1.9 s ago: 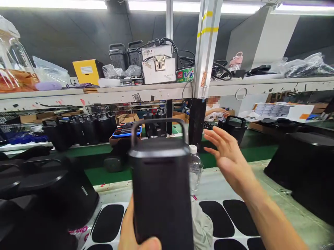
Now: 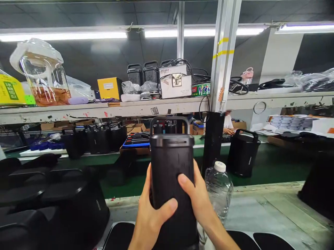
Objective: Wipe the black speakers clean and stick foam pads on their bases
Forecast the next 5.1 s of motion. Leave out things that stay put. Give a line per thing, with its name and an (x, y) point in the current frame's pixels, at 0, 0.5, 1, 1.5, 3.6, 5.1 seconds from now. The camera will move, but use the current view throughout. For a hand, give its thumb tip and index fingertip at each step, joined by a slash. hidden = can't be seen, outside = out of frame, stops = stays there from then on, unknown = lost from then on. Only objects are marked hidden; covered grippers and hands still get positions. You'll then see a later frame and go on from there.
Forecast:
black speaker with handle: (173, 186) (180, 191) (158, 180) (161, 197) (177, 234) (181, 236)
white wiping cloth: (205, 240) (205, 240) (205, 240) (205, 240) (203, 216) outside
clear plastic bottle with white cap: (218, 193) (218, 193) (218, 193) (239, 190) (226, 188) (226, 188)
left hand: (173, 194)/(156, 164) (156, 208)/(140, 167) outside/(111, 207) (127, 207)/(132, 205) outside/(144, 207) outside/(146, 209)
right hand: (180, 179)/(181, 152) (201, 174)/(192, 156) (204, 192)/(201, 156) (229, 177)/(255, 168) (212, 207)/(206, 199) outside

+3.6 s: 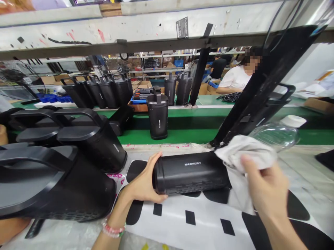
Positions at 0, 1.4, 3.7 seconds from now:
black speaker with handle: (192, 173) (194, 174) (221, 206)
white wiping cloth: (244, 167) (269, 204) (270, 180)
left hand: (165, 195)/(160, 152) (164, 188)/(162, 153) (173, 214)/(179, 198)
right hand: (238, 157)/(226, 150) (264, 204)/(263, 195) (265, 178)/(263, 179)

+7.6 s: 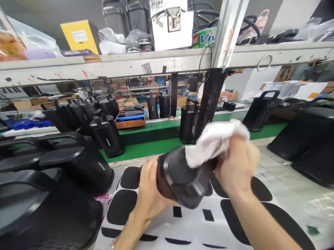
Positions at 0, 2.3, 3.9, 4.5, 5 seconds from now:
black speaker with handle: (184, 175) (138, 157) (137, 131) (98, 138) (98, 138)
black speaker with handle: (189, 123) (189, 123) (189, 123) (160, 124) (181, 132)
white wiping cloth: (215, 141) (184, 159) (151, 127) (168, 104) (255, 114)
right hand: (228, 122)/(220, 138) (162, 164)/(149, 134) (141, 130)/(145, 128) (167, 103)/(170, 104) (253, 116)/(248, 114)

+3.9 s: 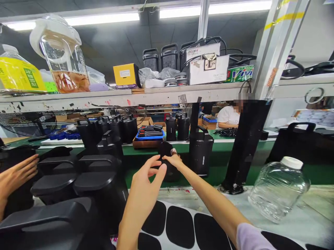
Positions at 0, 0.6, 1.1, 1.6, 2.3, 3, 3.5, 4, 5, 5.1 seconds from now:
black speaker with handle: (169, 160) (137, 168) stops
black speaker with handle: (200, 153) (196, 154) (231, 168) (167, 168) (199, 194) (193, 191) (190, 188) (229, 220) (237, 227) (237, 229)
white wiping cloth: (174, 152) (198, 130) outside (221, 208) (224, 212) (224, 212) (224, 212) hidden hidden hidden
black foam pad: (251, 249) (251, 249) (251, 249) (251, 249) (251, 249) (253, 249) (320, 240) outside outside outside
left hand: (164, 163)/(160, 157) (178, 169)/(181, 172) (213, 209)/(211, 183) (187, 174)/(138, 149) (212, 203)/(184, 163) (211, 192)/(181, 161) (207, 189)/(178, 159) outside/(238, 216) outside/(207, 176) outside/(205, 175)
right hand: (163, 154)/(166, 152) (196, 129)/(198, 130) outside (222, 205)/(219, 185) (244, 226)/(252, 235) (246, 232)/(244, 226) (322, 244)/(317, 248) outside outside outside

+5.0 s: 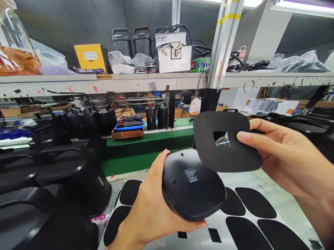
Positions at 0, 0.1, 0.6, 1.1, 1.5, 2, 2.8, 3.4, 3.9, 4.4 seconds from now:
black foam pad: (225, 142) (223, 148) (197, 175) (197, 177) (197, 177) (197, 177) (196, 178) (194, 178) (193, 178) (196, 181)
left hand: (197, 220)/(164, 149) (196, 219)/(163, 148) (199, 224)/(164, 148) (197, 222)/(163, 149) (196, 222)/(163, 149) (197, 221)/(163, 149) (198, 225)/(163, 148) (199, 223)/(165, 148) (199, 222)/(164, 150) (199, 217)/(173, 155)
right hand: (236, 135)/(238, 132) (231, 139)/(234, 136) (206, 164)/(211, 162) (206, 168)/(212, 164) (205, 168)/(212, 164) (205, 167)/(212, 164) (203, 167)/(210, 163) (202, 164)/(208, 163) (195, 161)/(209, 164) (211, 160)/(213, 163)

